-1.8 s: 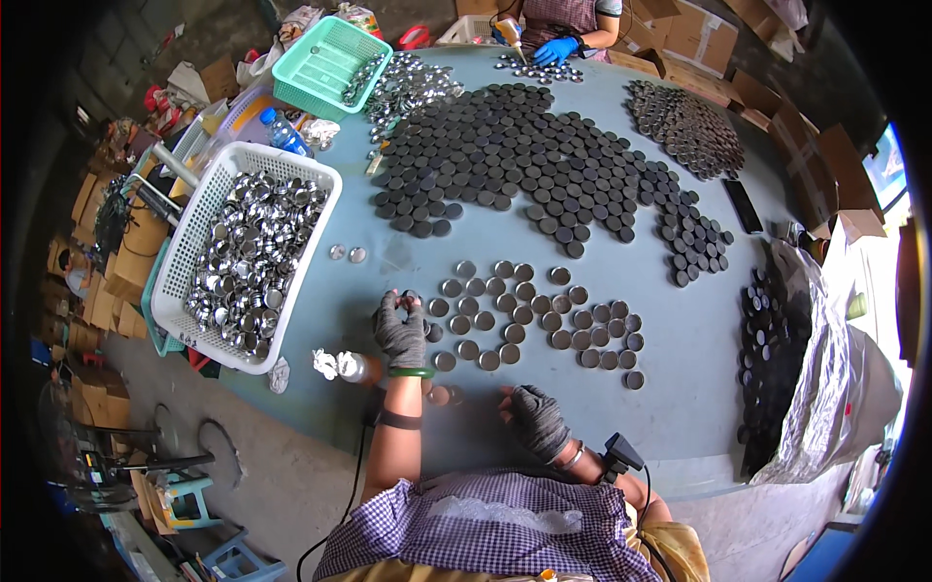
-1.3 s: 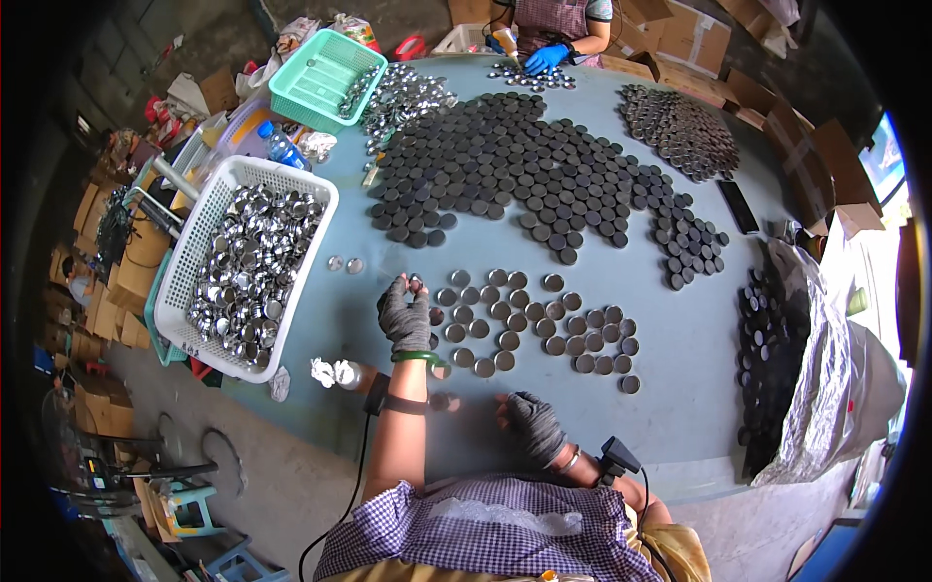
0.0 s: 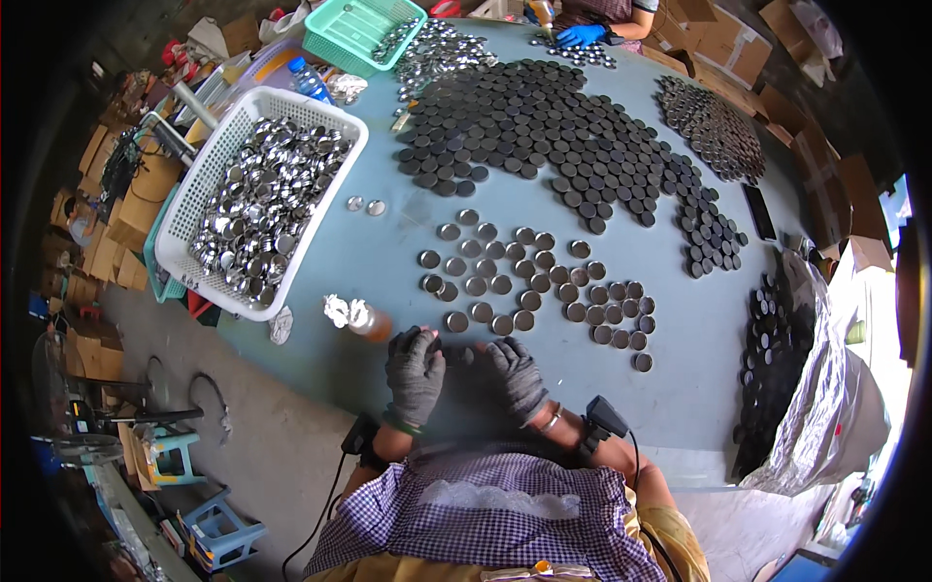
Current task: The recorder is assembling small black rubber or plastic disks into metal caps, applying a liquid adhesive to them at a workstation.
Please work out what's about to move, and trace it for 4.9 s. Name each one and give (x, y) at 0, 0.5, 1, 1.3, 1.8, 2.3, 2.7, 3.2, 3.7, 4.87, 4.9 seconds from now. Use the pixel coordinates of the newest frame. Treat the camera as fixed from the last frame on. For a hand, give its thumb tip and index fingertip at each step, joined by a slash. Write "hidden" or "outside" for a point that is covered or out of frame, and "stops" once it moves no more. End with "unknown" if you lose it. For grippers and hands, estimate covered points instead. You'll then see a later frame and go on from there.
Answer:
cluster of open metal caps: (527, 282) (527, 282) (527, 282) (527, 282) (531, 283) (532, 288) (527, 293) (532, 291) (532, 300) (525, 305) (525, 305)
round metal cap: (450, 356) (450, 356) (448, 355) (468, 356) (503, 359) stops
round metal cap: (478, 354) (542, 358) (567, 340) (558, 330) hidden hidden hidden hidden hidden hidden hidden
left hand: (436, 350)/(432, 332) (430, 345)/(431, 329) (454, 376)/(445, 358) (489, 373)/(488, 355) (462, 309)/(441, 280) (480, 330)/(458, 299) (489, 320)/(471, 288) (509, 229)/(491, 206) (532, 287)/(522, 256) (481, 252)/(465, 235) (481, 253)/(464, 237)
right hand: (485, 369)/(481, 341) (540, 368)/(549, 336) (558, 349)/(582, 319) (555, 346)/(558, 316) (537, 343)/(523, 312) (557, 315)/(563, 276) (588, 314)/(594, 290) (583, 277)/(599, 246) (540, 313)/(550, 273) stops

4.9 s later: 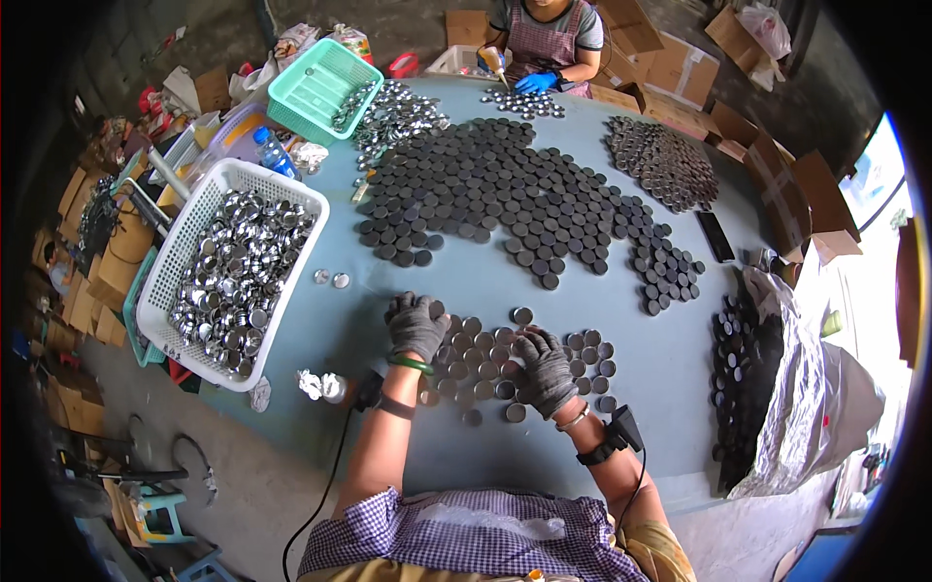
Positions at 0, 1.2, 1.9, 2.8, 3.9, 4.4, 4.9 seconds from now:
handful of black disks: hidden hidden hidden hidden (722, 415) (699, 426) (655, 443)
cluster of open metal caps: (491, 361) (512, 356) (505, 356) stops
round metal cap: (472, 416) (472, 415) (426, 392) hidden hidden hidden hidden
left hand: (444, 316)/(428, 301) (471, 429)/(453, 383) (432, 402)/(401, 365) (652, 427)/(669, 397) (714, 405)/(727, 389) (692, 421)/(705, 402) (641, 436)/(657, 413)
right hand: (508, 370)/(510, 338) (574, 425)/(575, 412) (522, 427)/(516, 412) (697, 464)/(725, 465) (718, 424)/(730, 413) (687, 430)/(706, 417) (644, 443)/(665, 423)

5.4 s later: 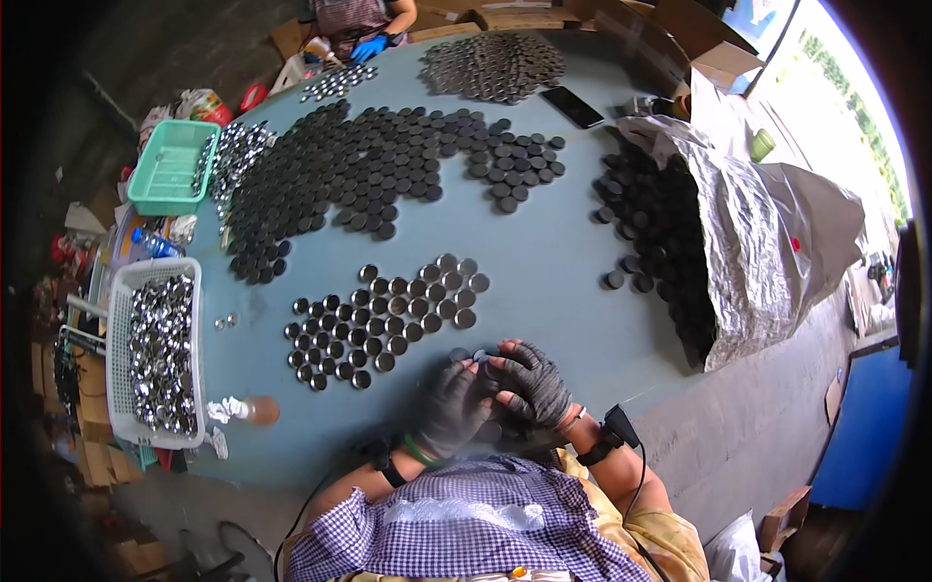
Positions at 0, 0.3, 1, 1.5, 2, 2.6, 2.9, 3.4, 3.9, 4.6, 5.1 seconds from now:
amber glue squeeze bottle: (259, 410) (259, 410) (259, 410) (259, 410) (259, 410) (259, 410) (260, 412) (262, 410) (313, 442) (423, 389) (505, 337)
crumpled white tissue: (226, 410) (226, 410) (226, 410) (226, 410) (226, 410) (226, 410) (229, 410) (237, 408) (273, 443) (347, 453) (285, 409)
handful of black disks: (488, 393) (460, 417) (441, 422) (439, 433) (436, 426) (449, 421) stops
left hand: (486, 399)/(475, 366) (442, 422)/(420, 393) (397, 421)/(383, 397) (396, 422)/(383, 403) (325, 430)/(299, 422) (236, 403)/(205, 407) (228, 403)/(221, 403) (241, 408)/(236, 403) (277, 439)/(270, 432) (341, 449)/(341, 445) (269, 410)/(272, 401)
right hand: (500, 397)/(497, 359) (454, 417)/(440, 382) (420, 393)/(404, 377) (417, 437)/(391, 415) (451, 434)/(429, 397) (468, 392)/(454, 365) (471, 387)/(459, 362) (410, 397)/(402, 388) (360, 426)/(349, 449) (442, 398)/(417, 359) (518, 345)/(498, 319)

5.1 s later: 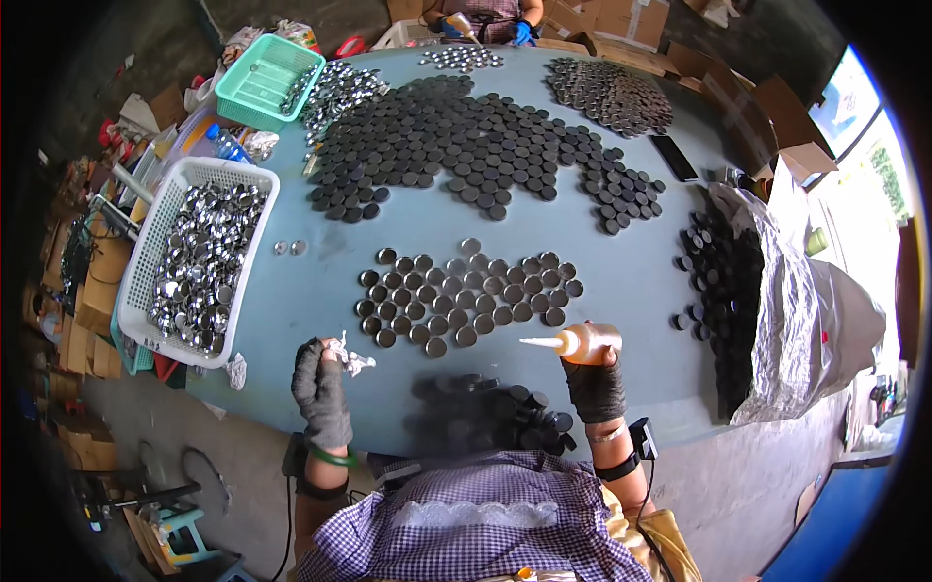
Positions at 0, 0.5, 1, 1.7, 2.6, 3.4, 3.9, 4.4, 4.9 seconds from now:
amber glue squeeze bottle: (585, 343) (591, 344) (638, 311) (622, 283) (614, 280) (611, 281) (611, 284) (611, 289) (608, 291)
crumpled white tissue: (351, 356) (339, 361) (328, 365) stops
left hand: (329, 353)/(334, 343) (353, 341)/(340, 328) (526, 328)/(528, 308) (560, 323)/(562, 289) (562, 319)/(562, 287) (561, 320)/(562, 290) (564, 319)/(564, 289) (565, 313)/(564, 276) (567, 314)/(566, 275)
right hand: (610, 351)/(589, 325) (620, 356)/(599, 329) (651, 319)/(663, 299) (615, 290)/(651, 265) (601, 289)/(639, 258) (596, 289)/(631, 258) (597, 292)/(631, 258) (596, 297)/(630, 264) (594, 300)/(626, 265)

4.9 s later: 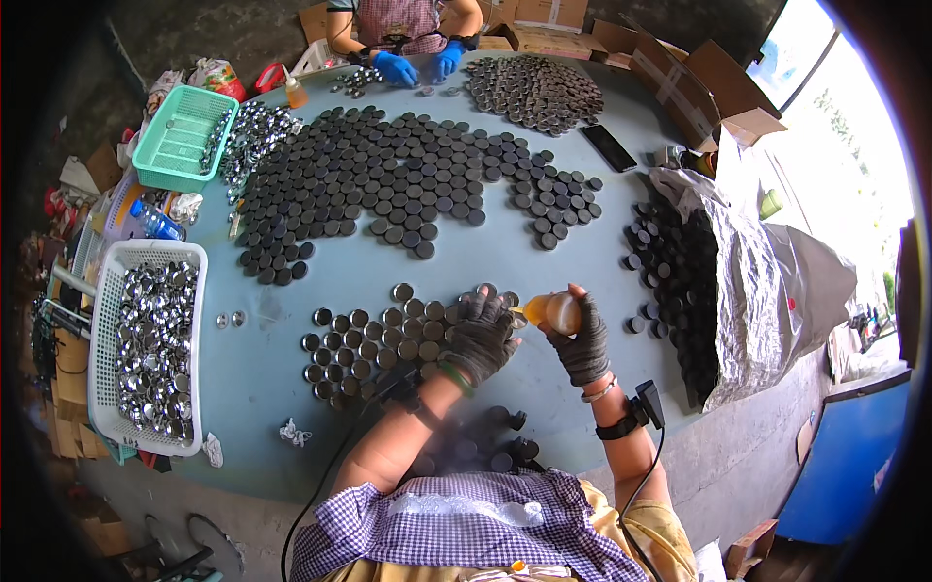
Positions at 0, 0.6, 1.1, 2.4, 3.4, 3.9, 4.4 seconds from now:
amber glue squeeze bottle: (553, 311) (548, 304) (546, 302) (551, 301) (568, 325) stops
left hand: (515, 340)/(508, 302) (514, 342)/(508, 307) (512, 340)/(507, 307) (511, 341)/(504, 302) (521, 368)/(516, 339) unknown
right hand: (539, 327)/(568, 286) (535, 321)/(561, 279) (533, 318)/(561, 275) (538, 317)/(566, 275) (551, 339)/(587, 302) stops

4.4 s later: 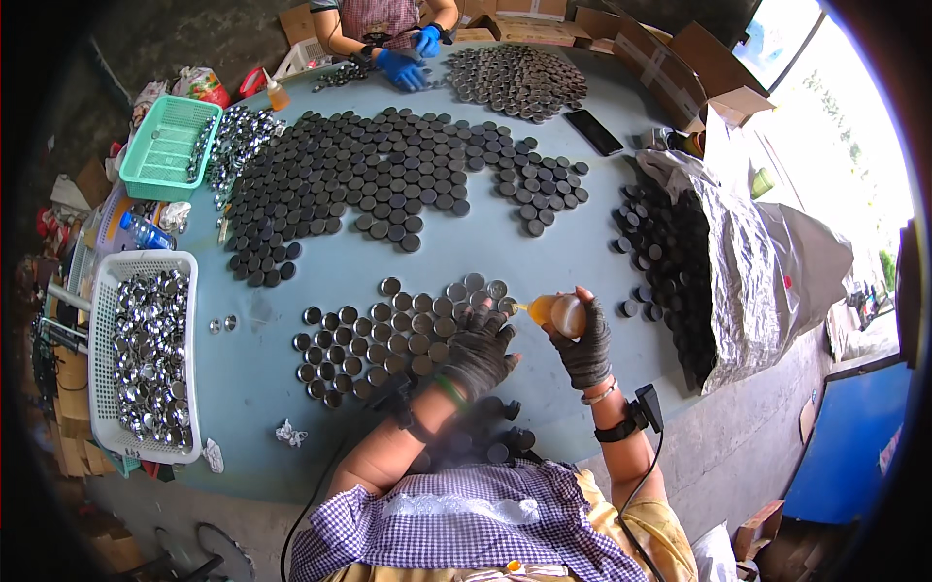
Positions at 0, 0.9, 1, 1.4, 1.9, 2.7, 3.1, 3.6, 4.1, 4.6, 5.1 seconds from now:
amber glue squeeze bottle: (559, 314) (556, 320) (556, 320) (553, 315) (551, 310) (544, 321) (546, 322) (548, 328) (547, 335) (541, 332) (539, 323)
left hand: (515, 357)/(510, 328) (513, 363)/(507, 337) (513, 366)/(507, 339) (502, 396)/(497, 371) (479, 415)/(475, 395) (470, 418)/(463, 399) stops
right hand: (543, 328)/(575, 289) (542, 335)/(572, 297) (542, 335)/(571, 296) (538, 330)/(568, 291) (536, 326)/(566, 286) (528, 338)/(559, 297) (531, 338)/(559, 298) (534, 342)/(562, 304) (533, 349)/(559, 310) (527, 346)/(553, 307) (526, 338)/(551, 299)

